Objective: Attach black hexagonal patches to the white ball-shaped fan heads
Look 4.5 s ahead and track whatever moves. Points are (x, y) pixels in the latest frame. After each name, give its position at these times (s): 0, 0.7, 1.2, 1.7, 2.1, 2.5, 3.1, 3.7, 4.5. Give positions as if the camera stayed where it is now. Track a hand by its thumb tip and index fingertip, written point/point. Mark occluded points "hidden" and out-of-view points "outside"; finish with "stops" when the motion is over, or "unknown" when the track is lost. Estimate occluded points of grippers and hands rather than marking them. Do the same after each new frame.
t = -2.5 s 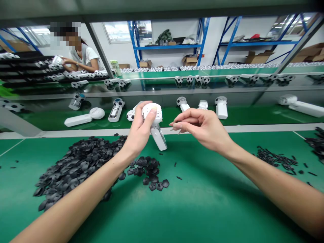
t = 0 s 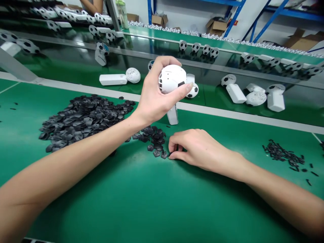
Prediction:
white soccer-ball handheld fan: (172, 89) (172, 90) (172, 91) (176, 99) (181, 96) (185, 105) (173, 124) (177, 113) (154, 87)
black hexagonal patch: (181, 84) (181, 88) (179, 94) (177, 101) (186, 111) hidden hidden hidden hidden
black hexagonal patch: (170, 155) (171, 143) (196, 93) (203, 87) (200, 92) (194, 107) hidden hidden (161, 82)
left hand: (204, 87)/(181, 71) (196, 87)/(179, 71) (195, 84)/(180, 72) (188, 70)/(180, 84) (179, 63)/(189, 89) (182, 93)/(193, 101) (190, 123)/(190, 125) (195, 105)/(199, 123) (155, 46)/(155, 76)
right hand: (170, 155)/(173, 156) (173, 143)/(173, 157) (198, 96)/(191, 94) (202, 81)/(199, 95) (196, 92)/(200, 104) (185, 112)/(198, 119) (177, 136)/(192, 127) (173, 128)/(204, 123) (169, 157)/(170, 157)

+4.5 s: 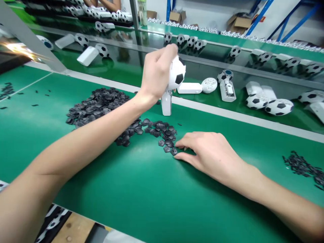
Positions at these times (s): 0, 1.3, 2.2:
white soccer-ball handheld fan: (171, 82) (196, 127) (195, 133)
black hexagonal patch: (179, 78) (199, 85) hidden
black hexagonal patch: (174, 152) (204, 101) (209, 94)
left hand: (178, 41)/(174, 72) (207, 75)/(199, 87) (222, 78)/(206, 97)
right hand: (178, 153)/(179, 153) (204, 97)/(208, 105) (193, 118)/(219, 107)

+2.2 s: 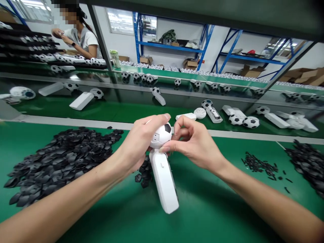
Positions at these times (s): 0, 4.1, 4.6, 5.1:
white soccer-ball handheld fan: (163, 164) (168, 134) (168, 121) (157, 123)
right hand: (155, 153)/(177, 136) (154, 160)/(167, 153) (162, 144)/(167, 135) (178, 133)/(168, 118)

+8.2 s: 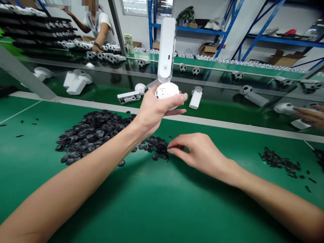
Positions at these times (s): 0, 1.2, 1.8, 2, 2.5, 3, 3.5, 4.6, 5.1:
white soccer-ball handheld fan: (167, 66) (162, 66) (185, 64) (194, 70) (203, 74) (209, 75) (216, 81) (234, 93) (200, 67)
left hand: (193, 97)/(177, 91) (187, 86)/(179, 87) (182, 78)/(180, 93) (186, 86)/(184, 97) (188, 95)/(188, 95) (195, 98)/(186, 99) (201, 108)/(183, 105) (209, 115)/(189, 109) (181, 79)/(185, 93)
right hand: (171, 148)/(168, 151) (151, 151)/(155, 155) (182, 109)/(184, 105) (187, 106)/(187, 104) (185, 110)/(187, 103) (183, 112)/(188, 105) (185, 116)/(190, 111) (181, 123)/(183, 115) (210, 77)/(203, 79)

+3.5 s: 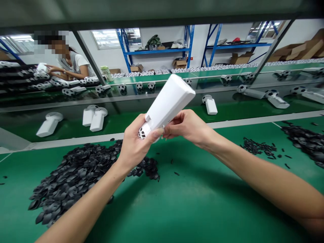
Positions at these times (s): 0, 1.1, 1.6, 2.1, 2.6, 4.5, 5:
white soccer-ball handheld fan: (165, 108) (177, 116) (143, 104) (171, 121) (173, 121) (116, 121) (116, 121)
left hand: (165, 128)/(157, 125) (172, 133)/(160, 129) (140, 110)/(156, 114) (176, 133)/(175, 136) (178, 138)/(178, 138) (144, 111)/(139, 108) unknown
right hand: (154, 139)/(162, 130) (152, 145)/(157, 135) (162, 103)/(165, 101) (158, 114)/(161, 117) (160, 116)/(161, 115) unknown

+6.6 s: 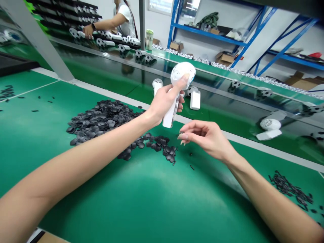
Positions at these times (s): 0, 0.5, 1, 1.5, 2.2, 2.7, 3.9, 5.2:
white ball-head handheld fan: (177, 92) (196, 106) (233, 106) (224, 108) (213, 110) (214, 110) (221, 96) (208, 144)
black hexagonal patch: (180, 137) (199, 119) (206, 108) (208, 108) (197, 110) hidden hidden hidden
left hand: (191, 69)/(183, 94) (201, 100)/(191, 98) (199, 98)/(196, 94) (207, 102)/(203, 95) (210, 113)/(199, 101) (206, 108)/(196, 99) (189, 87)/(181, 85) (206, 113)/(198, 116)
right hand: (177, 138)/(180, 135) (195, 122)/(196, 117) (209, 106)/(205, 111) (213, 103)/(205, 110) (206, 117)/(201, 116) (199, 123)/(195, 122) (177, 136)/(172, 138) (188, 129)/(203, 126)

